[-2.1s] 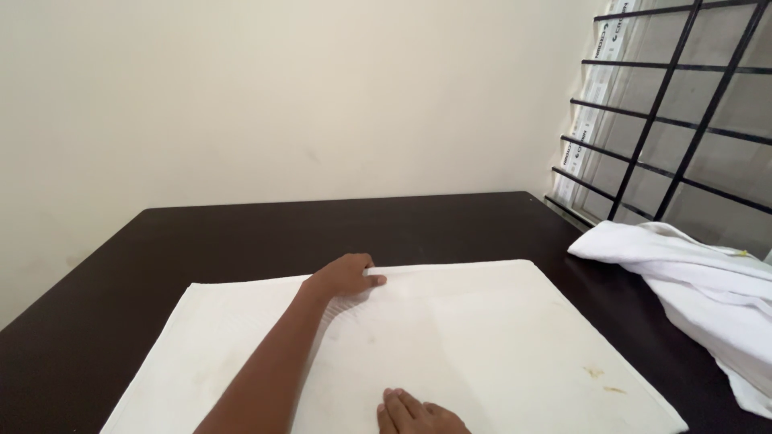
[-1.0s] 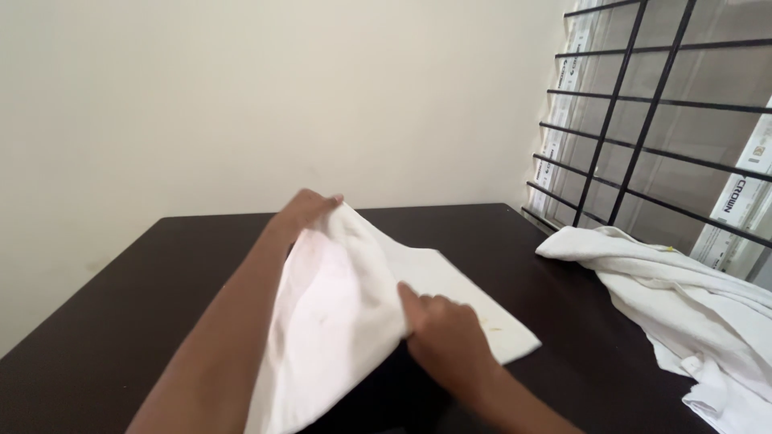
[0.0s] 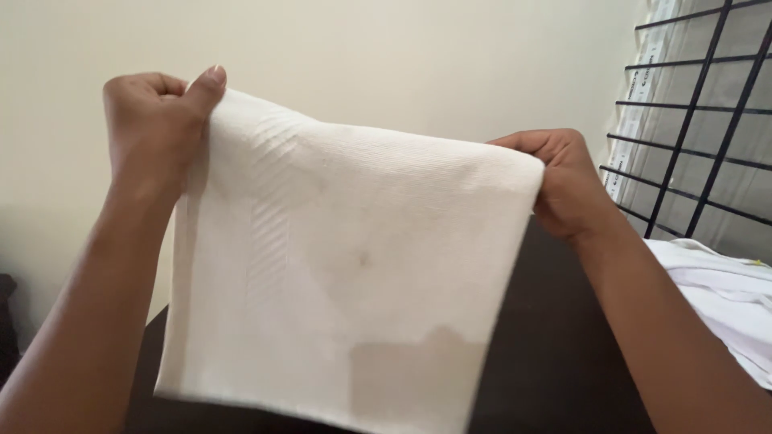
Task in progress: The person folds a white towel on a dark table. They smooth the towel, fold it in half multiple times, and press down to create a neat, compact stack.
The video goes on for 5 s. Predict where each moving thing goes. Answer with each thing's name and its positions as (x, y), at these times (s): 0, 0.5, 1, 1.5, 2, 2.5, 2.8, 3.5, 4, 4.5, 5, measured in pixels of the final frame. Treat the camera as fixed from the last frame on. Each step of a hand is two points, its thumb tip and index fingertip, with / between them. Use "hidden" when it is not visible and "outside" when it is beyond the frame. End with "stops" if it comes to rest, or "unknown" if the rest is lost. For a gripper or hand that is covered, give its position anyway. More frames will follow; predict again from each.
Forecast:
white towel with faint stains: (344, 265) (398, 327) (402, 337) (407, 319) (407, 317) (408, 317) (395, 325) stops
left hand: (220, 75)/(204, 111) (325, 231)/(306, 246) (338, 277)/(319, 274) (340, 300)/(316, 293) (326, 317)/(322, 325) (325, 346)/(311, 340) (312, 313)/(286, 306) (401, 309)/(397, 292) (406, 313)/(413, 299) (406, 316)/(416, 301) (406, 321)/(417, 306)
right hand: (493, 161)/(480, 152) (476, 245)/(474, 252) (467, 280)/(473, 298) (480, 323)/(497, 340) (486, 333)/(492, 344) (486, 351)/(493, 361) (487, 332)/(515, 340) (482, 300)/(466, 277) (472, 281)/(467, 280) (451, 260)/(452, 261) (408, 279)/(423, 266)

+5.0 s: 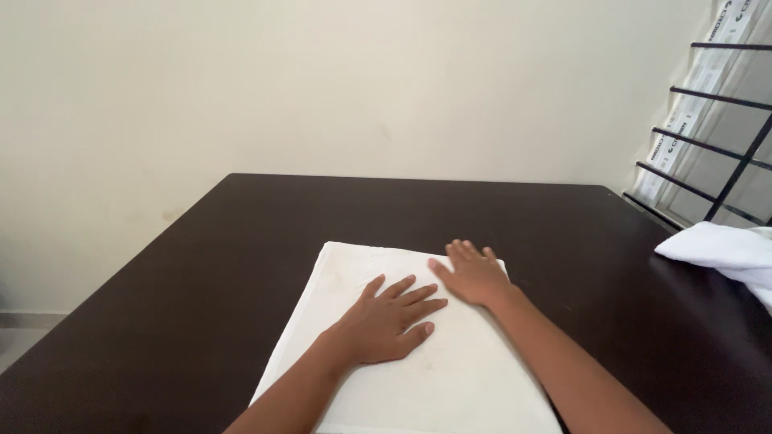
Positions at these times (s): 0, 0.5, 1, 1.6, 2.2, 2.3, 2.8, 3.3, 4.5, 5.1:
left hand: (429, 327)/(442, 303) (393, 275)/(374, 248) (361, 248)/(327, 226) (418, 268)/(418, 249) (366, 259)/(351, 239) (366, 259)/(350, 239) (366, 257)/(351, 238) (366, 258)/(350, 239) (411, 258)/(421, 230) (556, 430)/(527, 335)
right hand: (429, 263)/(446, 245) (440, 264)/(462, 243) (469, 258)/(501, 243) (440, 274)/(455, 253) (437, 285)/(466, 249) (430, 294)/(459, 260) (432, 293)/(460, 261) (470, 282)/(508, 265) (461, 302)/(492, 267) (462, 302)/(491, 268)

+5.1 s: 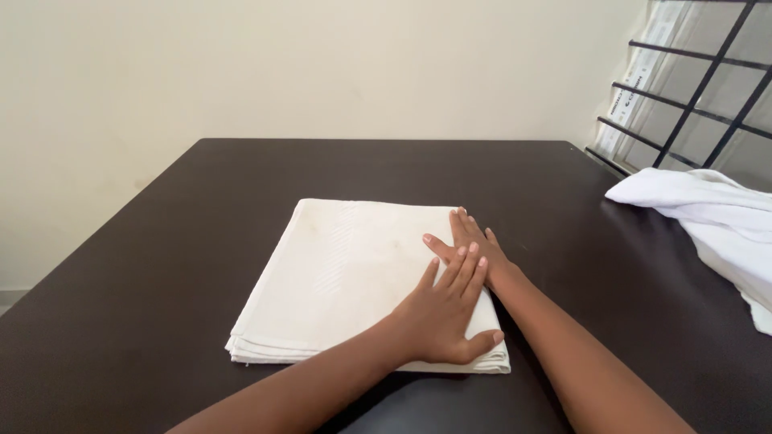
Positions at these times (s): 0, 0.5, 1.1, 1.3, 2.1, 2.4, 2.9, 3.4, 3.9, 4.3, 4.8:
left hand: (496, 333)/(476, 259) (520, 426)/(508, 322) (366, 254)/(368, 227) (355, 248)/(354, 224) (291, 211)/(285, 185) (332, 244)/(333, 220) (301, 232)/(280, 227) (310, 229)/(283, 238) (316, 234)/(289, 238) (308, 214)/(302, 227) (306, 227)/(305, 212)
right hand: (424, 240)/(453, 211) (428, 238)/(454, 211) (394, 250)/(416, 217) (392, 253)/(414, 217) (455, 208)/(486, 182) (399, 247)/(422, 217) (443, 233)/(473, 227) (447, 226)/(463, 237) (450, 224)/(460, 228) (455, 211)/(453, 214) (449, 204)/(448, 198)

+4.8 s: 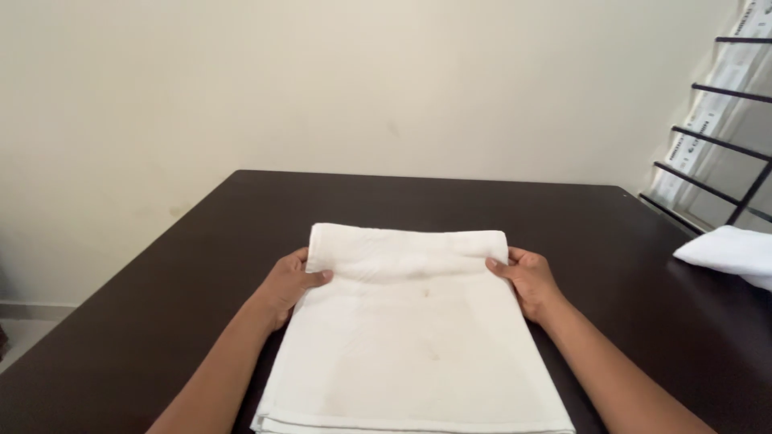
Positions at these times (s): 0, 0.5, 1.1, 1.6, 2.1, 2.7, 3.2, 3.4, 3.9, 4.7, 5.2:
white towel with faint stains: (409, 323) (411, 318) (422, 363) (424, 361) (418, 362) (418, 362) (418, 362) (418, 362) (418, 362) (418, 362) (419, 355)
left hand: (333, 274)/(332, 257) (333, 255)/(328, 240) (278, 356)/(306, 324) (285, 368)/(318, 337) (402, 339)/(412, 314) (403, 337)/(386, 295) (329, 308)/(291, 278) (303, 277)/(264, 257) (371, 302)/(356, 245) (338, 310)/(292, 325) (337, 309)/(309, 314)
right hand: (487, 257)/(485, 249) (493, 242)/(494, 237) (544, 358)/(537, 333) (539, 398)/(532, 375) (455, 344)/(448, 307) (422, 352)/(453, 299) (505, 338)/(535, 299) (521, 304)/(547, 260) (464, 336)/(497, 272) (478, 321)/(513, 319) (498, 330)/(513, 307)

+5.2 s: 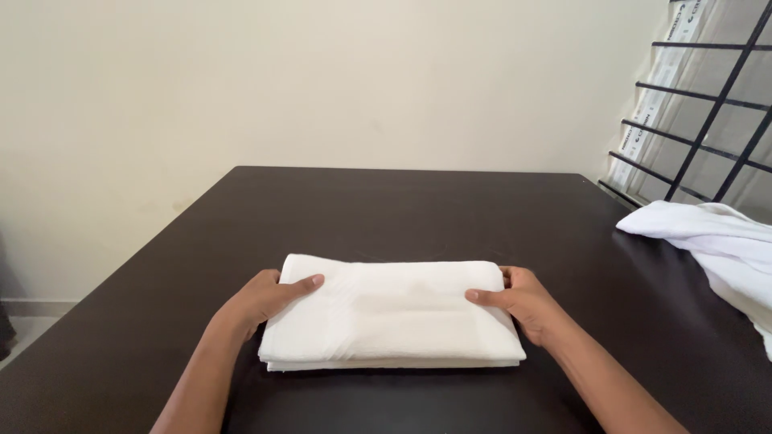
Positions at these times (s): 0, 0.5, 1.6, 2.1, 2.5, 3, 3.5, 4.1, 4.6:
white towel with faint stains: (393, 312) (397, 300) (401, 300) (401, 300) (401, 300) (401, 299) (395, 284) (409, 300) (412, 299)
left hand: (321, 281)/(297, 290) (318, 264)/(294, 277) (309, 267)/(279, 257) (393, 294)/(387, 261) (343, 282)/(322, 255) (354, 302)/(351, 270) (337, 259)/(328, 282) (360, 289)/(354, 321) (397, 315)/(398, 282)
right hand: (468, 294)/(484, 277) (479, 276)/(488, 257) (477, 284)/(510, 249) (414, 304)/(428, 264) (455, 287)/(480, 255) (432, 348)/(419, 282) (472, 276)/(478, 256) (427, 291)/(457, 270) (408, 310)/(429, 271)

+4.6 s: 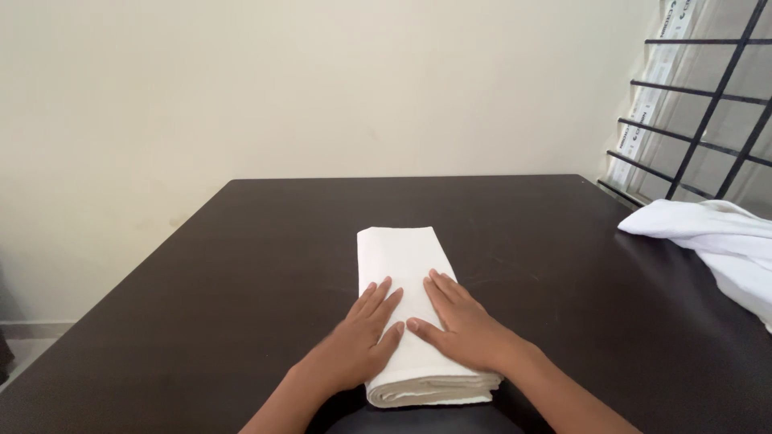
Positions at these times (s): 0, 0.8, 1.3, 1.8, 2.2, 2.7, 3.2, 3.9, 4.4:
white towel with faint stains: (414, 309) (386, 307) (273, 309) (197, 303) (191, 296) (209, 255) (224, 220) (225, 199) (230, 196)
left hand: (398, 327)/(399, 292) (378, 349)/(372, 308) (230, 352)/(243, 313) (129, 343)/(149, 312) (118, 391)/(150, 326) (137, 324)/(180, 275) (176, 273)/(202, 234) (188, 247)/(210, 211) (191, 214)/(189, 202)
right hand: (410, 321)/(430, 280) (391, 331)/(424, 287) (256, 342)/(306, 289) (161, 329)/(228, 284) (151, 395)/(181, 320) (180, 324)/(202, 273) (202, 267)/(218, 231) (211, 238)/(227, 210) (204, 232)/(230, 217)

